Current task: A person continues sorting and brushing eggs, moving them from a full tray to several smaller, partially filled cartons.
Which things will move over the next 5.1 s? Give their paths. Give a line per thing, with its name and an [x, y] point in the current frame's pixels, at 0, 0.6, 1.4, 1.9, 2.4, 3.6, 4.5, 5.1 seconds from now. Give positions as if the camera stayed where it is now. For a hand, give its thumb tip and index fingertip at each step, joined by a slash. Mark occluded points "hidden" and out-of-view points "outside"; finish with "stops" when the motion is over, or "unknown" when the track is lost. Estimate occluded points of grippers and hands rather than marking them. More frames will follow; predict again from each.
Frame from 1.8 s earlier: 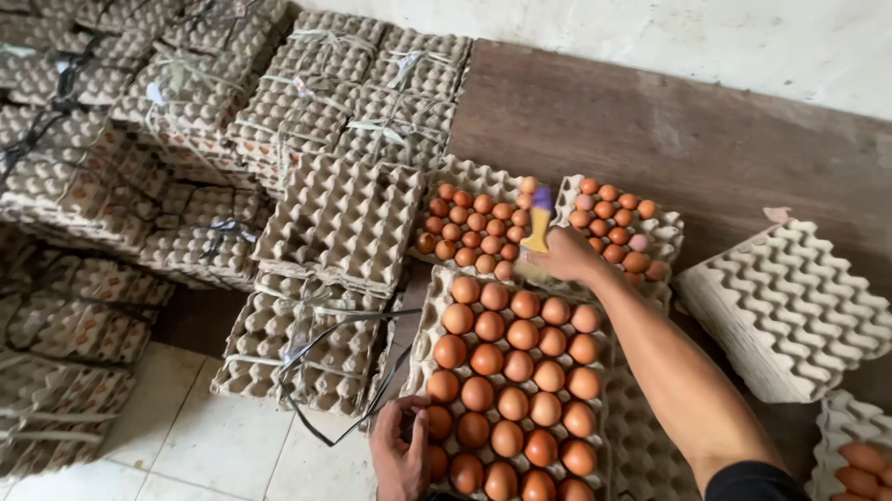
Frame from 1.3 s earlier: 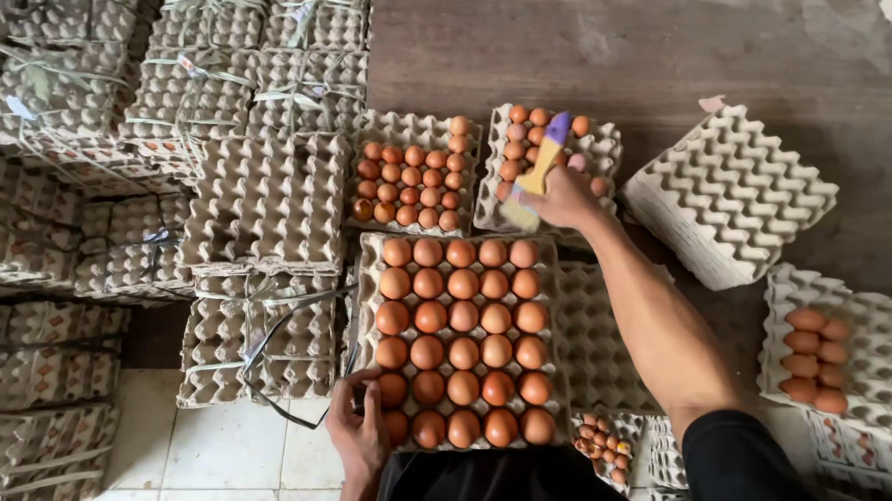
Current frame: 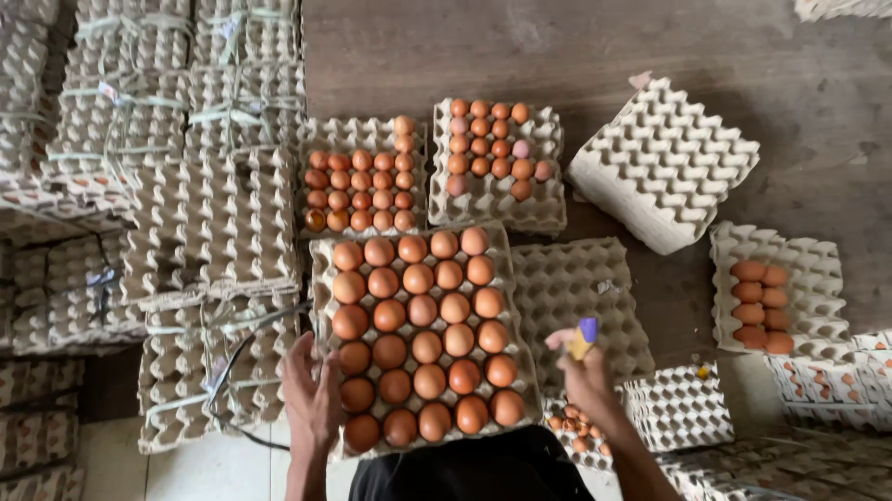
yellow paintbrush with purple tip: [580, 345] [519, 298] [740, 305] [648, 286] hidden [478, 441] [495, 373] [484, 340]
full cardboard tray of brown eggs: [422, 338] [423, 337] [643, 308] [590, 298] [579, 295] stops
left hand: [331, 363]/[309, 342] [342, 334]/[323, 331] [599, 326]/[550, 308] [545, 300]/[508, 294] [511, 436]/[505, 423] [297, 445]/[308, 435] [309, 437]/[316, 426] [337, 393]/[321, 375]
right hand: [566, 368]/[551, 351] [502, 322]/[517, 343] [761, 286]/[765, 286] [638, 293]/[641, 299] unknown

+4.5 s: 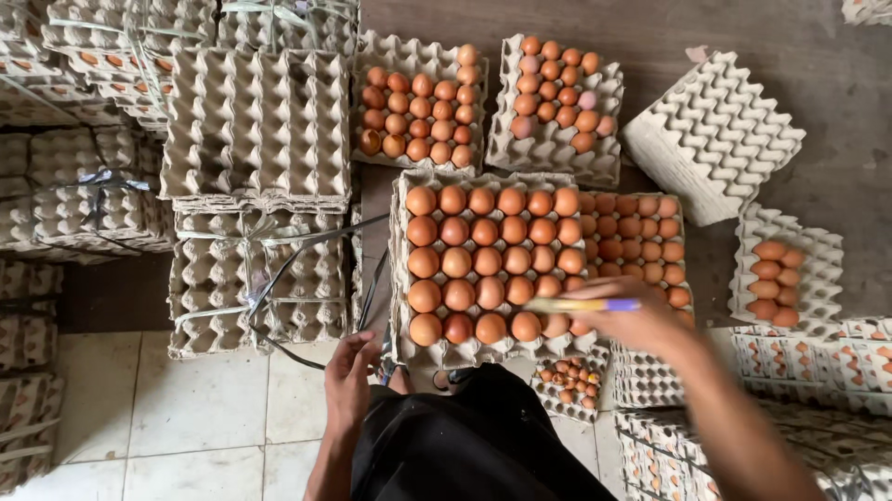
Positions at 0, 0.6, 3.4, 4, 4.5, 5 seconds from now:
yellow paintbrush with purple tip: [581, 305] [581, 271] hidden [612, 158] [555, 224] [463, 200]
brown egg: [525, 104] [525, 104] [519, 116] [506, 102] [449, 217] [431, 259]
left hand: [373, 354]/[377, 345] [419, 311]/[400, 293] [527, 130]/[525, 116] [500, 71]/[517, 96] [444, 188]/[464, 211] [463, 274]/[459, 270]
right hand: [576, 321]/[562, 315] [571, 296]/[566, 295] unknown

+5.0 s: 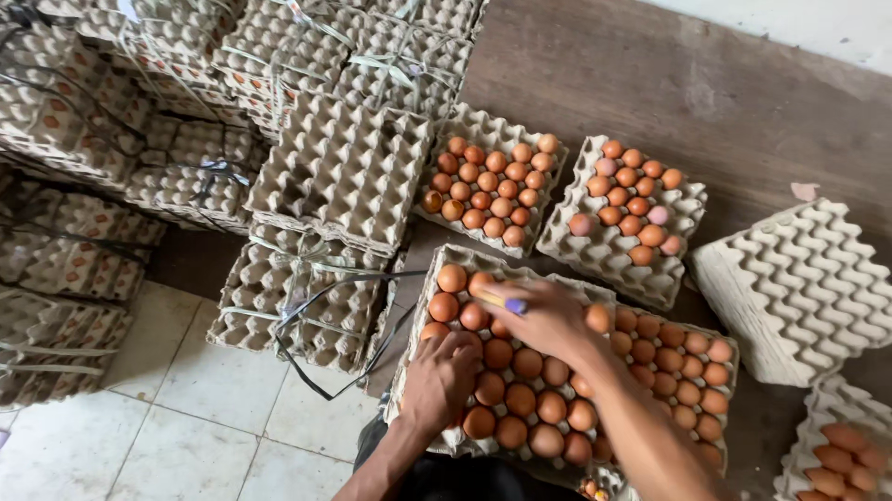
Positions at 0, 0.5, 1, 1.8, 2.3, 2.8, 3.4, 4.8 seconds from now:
yellow paintbrush with purple tip: [499, 299] [476, 343] [466, 381] [571, 320] [521, 256] [479, 272] [591, 347] [682, 313]
brown egg: [450, 349] [428, 374] stops
left hand: [479, 370]/[477, 364] [386, 370]/[398, 384] [405, 365]/[406, 358] [406, 367]/[411, 366] [408, 365]/[414, 363] [405, 364]/[411, 363] [406, 366]/[411, 369] [401, 367]/[405, 363]
right hand: [501, 315]/[484, 304] [472, 345]/[460, 326] [559, 401]/[547, 399] [546, 336]/[539, 313] [515, 279]/[528, 289] [476, 293]/[464, 272] [590, 371]/[573, 347] [650, 314]/[643, 301]

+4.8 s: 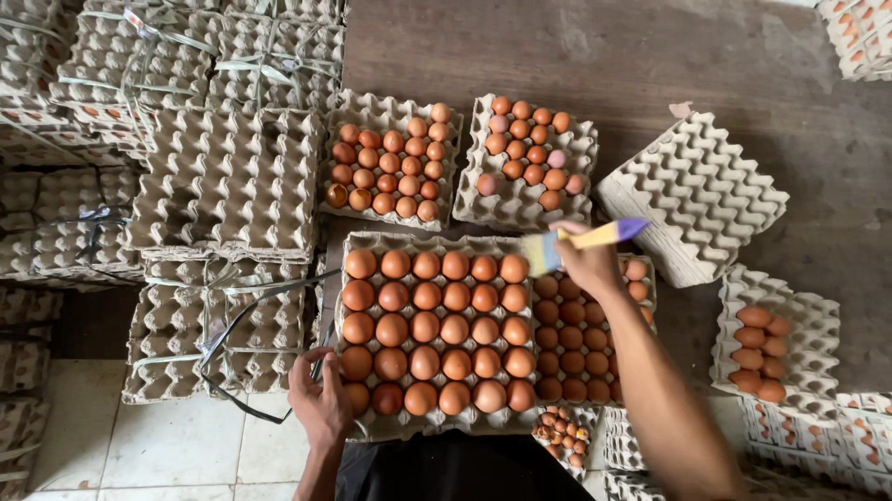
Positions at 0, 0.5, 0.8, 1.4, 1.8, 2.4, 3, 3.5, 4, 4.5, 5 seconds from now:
yellow paintbrush with purple tip: [583, 241] [595, 290] [593, 314] [588, 351] [583, 404] [548, 467] [431, 486] [457, 393] [426, 390] [424, 421] [490, 359]
left hand: [327, 363]/[332, 359] [325, 366]/[330, 363] [325, 365]/[332, 363] [324, 367]/[330, 364] [321, 370]/[328, 365] [328, 371]/[334, 370] [327, 393]/[334, 391] [361, 424]/[346, 405] [342, 422]/[336, 403] [322, 400]/[326, 387] [432, 329]/[433, 319]
right hand: [555, 250]/[548, 240] [567, 295]/[560, 278] [560, 330]/[551, 304] [565, 359]/[551, 349] [552, 403]/[538, 383] [522, 454]/[515, 432] [419, 477]/[413, 445] [463, 417]/[472, 394] [398, 400]/[401, 403] [414, 423]/[411, 425] [467, 381]/[470, 370]

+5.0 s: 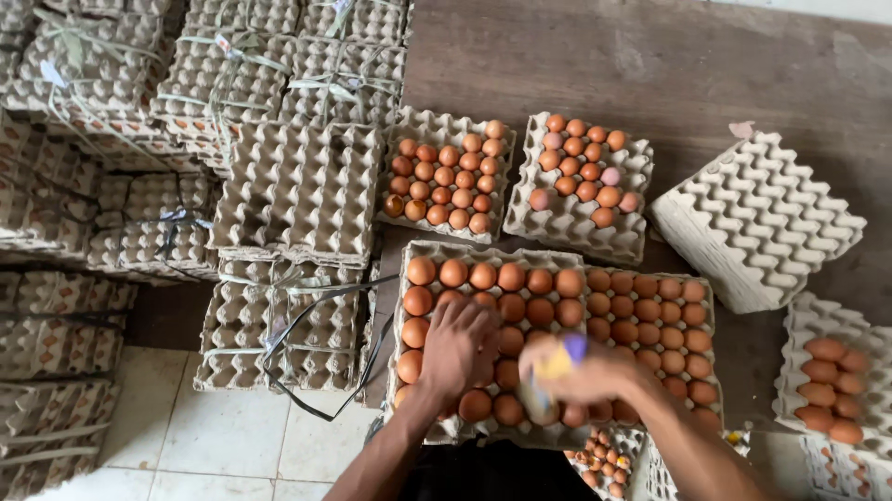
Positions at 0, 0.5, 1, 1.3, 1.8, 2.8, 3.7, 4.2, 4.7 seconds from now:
yellow paintbrush with purple tip: [552, 370] [678, 376] [573, 378] [575, 365] [634, 436] [584, 436] [589, 421] [585, 414] [621, 410]
brown egg: [482, 303] [513, 286] [501, 292] [494, 296] [483, 302] stops
left hand: [494, 337]/[496, 328] [519, 276]/[537, 273] [543, 290]/[538, 271] [528, 289]/[537, 272] [419, 351]/[412, 337] [426, 422]/[410, 405] [417, 422]/[402, 395] [429, 415]/[399, 380] [431, 409]/[402, 390]
right hand: [530, 390]/[530, 380] [627, 367]/[611, 334] [579, 384]/[573, 388] [575, 369]/[573, 361] [606, 431]/[588, 423] [574, 428]/[578, 402] [579, 430]/[583, 393] [574, 424]/[581, 388] unknown

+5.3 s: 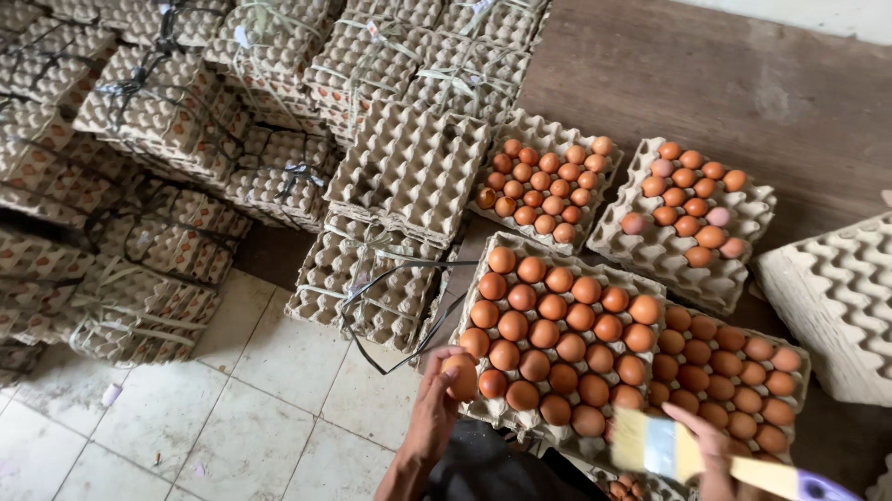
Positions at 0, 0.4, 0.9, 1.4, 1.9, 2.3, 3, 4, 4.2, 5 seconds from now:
yellow paintbrush with purple tip: [725, 465] [606, 422] [639, 436] [634, 438] [633, 443] [632, 442] [486, 393] [613, 423] [610, 344] [632, 333]
brown egg: [459, 376] [496, 407] [472, 370] [465, 371] [464, 371] [463, 371] hidden [463, 374] [463, 374] hidden
left hand: [458, 377]/[464, 365] [488, 381]/[514, 399] [487, 392]/[476, 365] [475, 396]/[468, 372] [476, 395]/[464, 370] [475, 394]/[463, 369] [445, 373]/[446, 360] [527, 414]/[529, 397] [543, 422]/[543, 399] [505, 404]/[506, 394]
right hand: [690, 432]/[673, 411] [558, 412]/[556, 385] [600, 422]/[600, 401] [596, 426]/[598, 405] [595, 430]/[596, 405] [594, 430]/[596, 406] [465, 396]/[456, 369] [587, 413]/[581, 400] [589, 346]/[587, 327] [600, 346]/[597, 339]

